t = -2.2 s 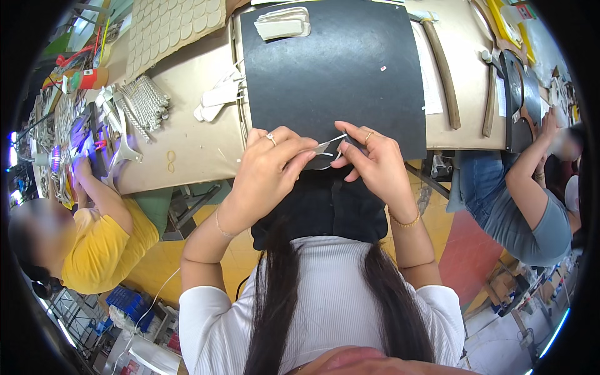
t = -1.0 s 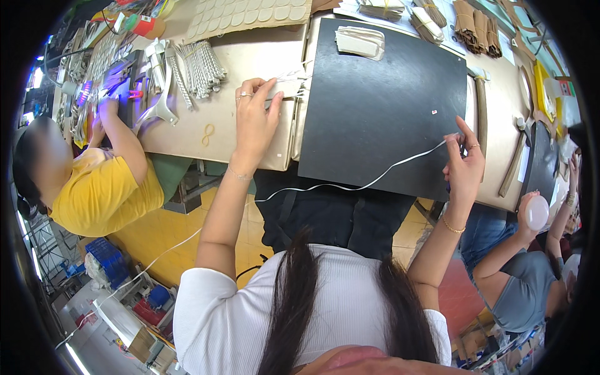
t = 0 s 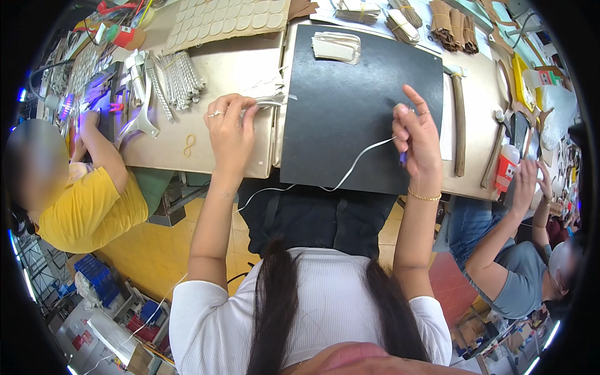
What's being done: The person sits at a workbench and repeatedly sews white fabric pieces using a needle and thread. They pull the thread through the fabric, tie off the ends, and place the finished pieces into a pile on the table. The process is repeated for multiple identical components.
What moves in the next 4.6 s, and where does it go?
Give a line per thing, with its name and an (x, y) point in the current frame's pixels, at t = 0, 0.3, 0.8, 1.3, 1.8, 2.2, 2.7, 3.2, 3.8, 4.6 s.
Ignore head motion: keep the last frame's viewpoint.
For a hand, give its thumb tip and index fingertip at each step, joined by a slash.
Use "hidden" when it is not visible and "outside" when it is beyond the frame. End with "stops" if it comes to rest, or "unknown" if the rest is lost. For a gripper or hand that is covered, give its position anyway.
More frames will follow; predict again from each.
white fabric tab with edge tape: (264, 101) (265, 97) (334, 134) (334, 134) (335, 134) (337, 135) (333, 142) (261, 95) (254, 93) (254, 93)
long thin white tape: (333, 189) (331, 187) (336, 181) (335, 180) (338, 181) (337, 180) (348, 182) (322, 191) (371, 147) (370, 172)
purple-handled thread snips: (405, 142) (381, 132) (375, 148) (376, 141) (375, 138) (373, 138) (401, 141) (417, 146) (427, 143) (464, 158)
left hand: (254, 110)/(250, 103) (254, 96)/(252, 92) (332, 151)/(340, 139) (329, 158)/(338, 142) (330, 157)/(337, 140) (332, 149)/(347, 128) (330, 143)/(323, 133) (263, 122)/(252, 81) (376, 152)/(378, 156) (308, 196)/(308, 198)
right hand: (396, 107)/(399, 89) (352, 125)/(358, 115) (353, 144)/(361, 135) (356, 131)/(360, 134) (358, 131)/(366, 135) (357, 132)/(367, 136) (379, 129)/(383, 131) (399, 129)/(397, 136) (459, 113)/(436, 99) (491, 135)/(486, 122)

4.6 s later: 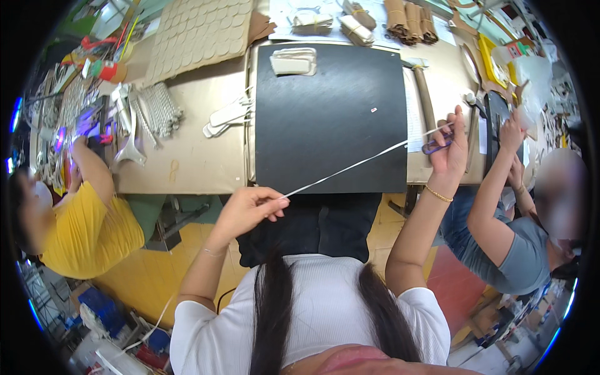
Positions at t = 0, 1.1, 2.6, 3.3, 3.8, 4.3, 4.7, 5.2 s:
long thin white tape: (342, 171) (154, 349) (310, 193) (334, 210) (393, 196) (391, 191) stops
purple-handled thread snips: (438, 143) (415, 103) (430, 144) (439, 156) (446, 167) (432, 163) (426, 164) (412, 159)
white rounded fabric tab: hidden hidden hidden hidden hidden hidden (302, 73) (322, 130)
right hand: (462, 115)/(455, 104) (417, 74)/(411, 65) (427, 107)/(424, 101) (484, 222)/(478, 217) (429, 161)/(421, 163) (411, 155)/(405, 155) (403, 155)/(399, 153) (389, 152)/(383, 148)

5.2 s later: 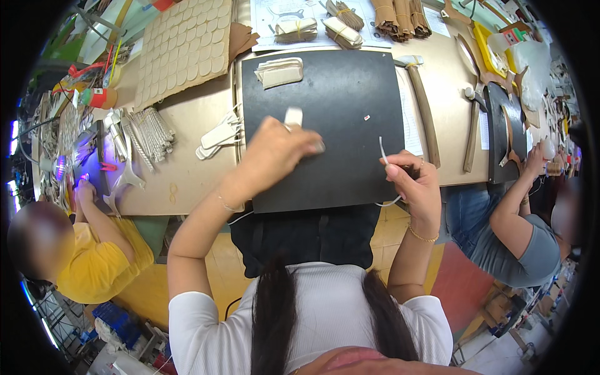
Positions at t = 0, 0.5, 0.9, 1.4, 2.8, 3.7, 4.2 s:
long thin white tape: (387, 204) (374, 197) (374, 197) (371, 198) (295, 157) (321, 164) (351, 206)
purple-handled thread snips: (410, 172) (383, 165) (384, 168) (382, 167) hidden hidden hidden
white rounded fabric tab: (314, 147) (314, 183) (315, 172) hidden (307, 170) (314, 170) (314, 169)
white rounded fabric tab: (292, 121) (285, 140) (301, 141) (299, 134) stops
left hand: (312, 149)/(316, 142) (308, 184)/(311, 178) (308, 178)/(307, 172) (304, 163)/(301, 157) (306, 195)/(306, 175) (302, 196)/(305, 177) (305, 194)/(312, 172)
right hand: (385, 166)/(379, 162) (357, 158)/(353, 153) (359, 159)/(356, 156) (356, 161)/(353, 158) (316, 168)/(311, 155) (356, 180)/(334, 165) (352, 182)/(332, 166)

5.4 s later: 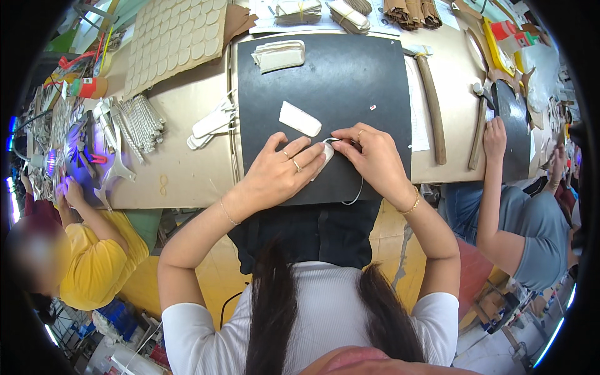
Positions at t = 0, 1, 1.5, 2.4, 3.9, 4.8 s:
purple-handled thread snips: (353, 145) hidden hidden (358, 154) (357, 169) (353, 154)
white rounded fabric tab: (322, 157) (321, 154) (322, 172) (333, 173) stops
left hand: (311, 171)/(323, 155) (312, 171)/(324, 156) (313, 166)/(318, 151) (322, 168)/(322, 156) stops
right hand: (338, 144)/(336, 133) (346, 166)/(335, 148) (349, 159)/(332, 144) (342, 150)/(344, 147) (340, 161)/(343, 149) (337, 149)/(338, 150)

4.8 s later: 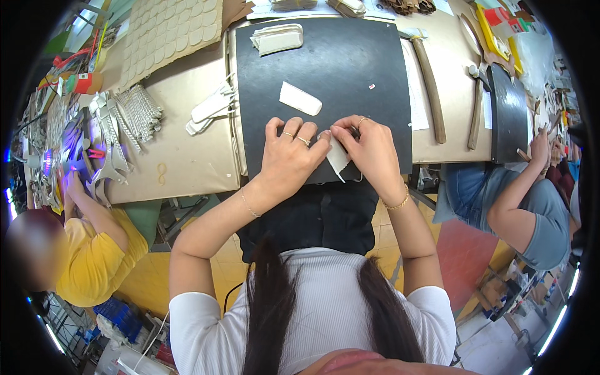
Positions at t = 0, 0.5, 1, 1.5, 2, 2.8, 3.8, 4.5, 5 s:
long thin white tape: (357, 180) (338, 136) (339, 144) (340, 147) (240, 195) (332, 186) (321, 183) (345, 160) (321, 182)
purple-handled thread snips: (353, 134) hidden hidden hidden hidden (374, 172) (375, 167) (394, 131) (345, 153)
white rounded fabric tab: (336, 154) (335, 153) (334, 152) (335, 153) (335, 153) (327, 163) (309, 158) (209, 106) (209, 106)
white rounded fabric tab: (300, 98) (300, 98) (300, 98) (300, 98) (300, 98) (300, 98) (300, 98) (315, 125) (314, 144)
left hand: (324, 148)/(326, 136) (324, 148)/(326, 136) (324, 147)/(326, 134) (323, 147)/(325, 134) (335, 141)/(325, 127) (326, 162)/(315, 149) (308, 163)/(293, 158) (314, 147)/(318, 122) (319, 160)/(318, 167)
right hand: (337, 130)/(339, 131) (347, 147)/(342, 136) (353, 167)/(346, 155) (354, 173)/(348, 160) (357, 185)/(351, 166) (366, 176)/(371, 152) (363, 164)/(367, 133) (367, 122)/(384, 98) (319, 171)/(328, 102)

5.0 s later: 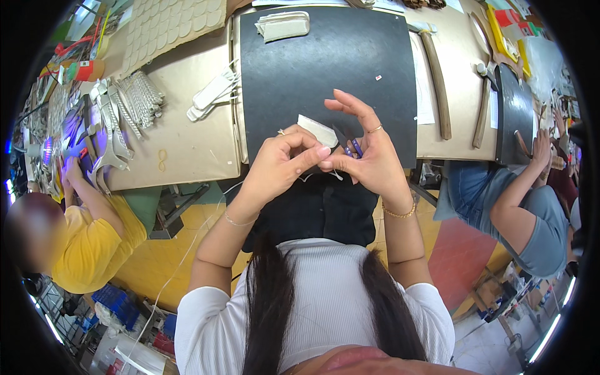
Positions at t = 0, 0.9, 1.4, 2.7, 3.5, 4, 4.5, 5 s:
long thin white tape: (323, 172) (314, 182) (321, 172) (332, 174) (338, 171) (333, 176) (279, 180) (325, 173)
purple-handled thread snips: (349, 143) (358, 172) (343, 129) (370, 138) (363, 136) hidden hidden hidden
white rounded fabric tab: (317, 130) (317, 130) (314, 131) (320, 133) (322, 139) (329, 141) (325, 154) (316, 127)
left hand: (322, 149)/(320, 157) (305, 133)/(299, 146) (305, 154)/(310, 137) (304, 157)/(312, 140) (309, 154)/(330, 131) (310, 152)/(329, 130) (309, 137)/(333, 132) (308, 137)/(310, 118)
right hand: (321, 161)/(333, 91) (324, 173)/(330, 163) (317, 126)/(324, 134) (348, 134)/(364, 146) (350, 134)/(359, 133) (352, 161)/(346, 139) (358, 160)/(344, 138) (335, 117)/(322, 98)

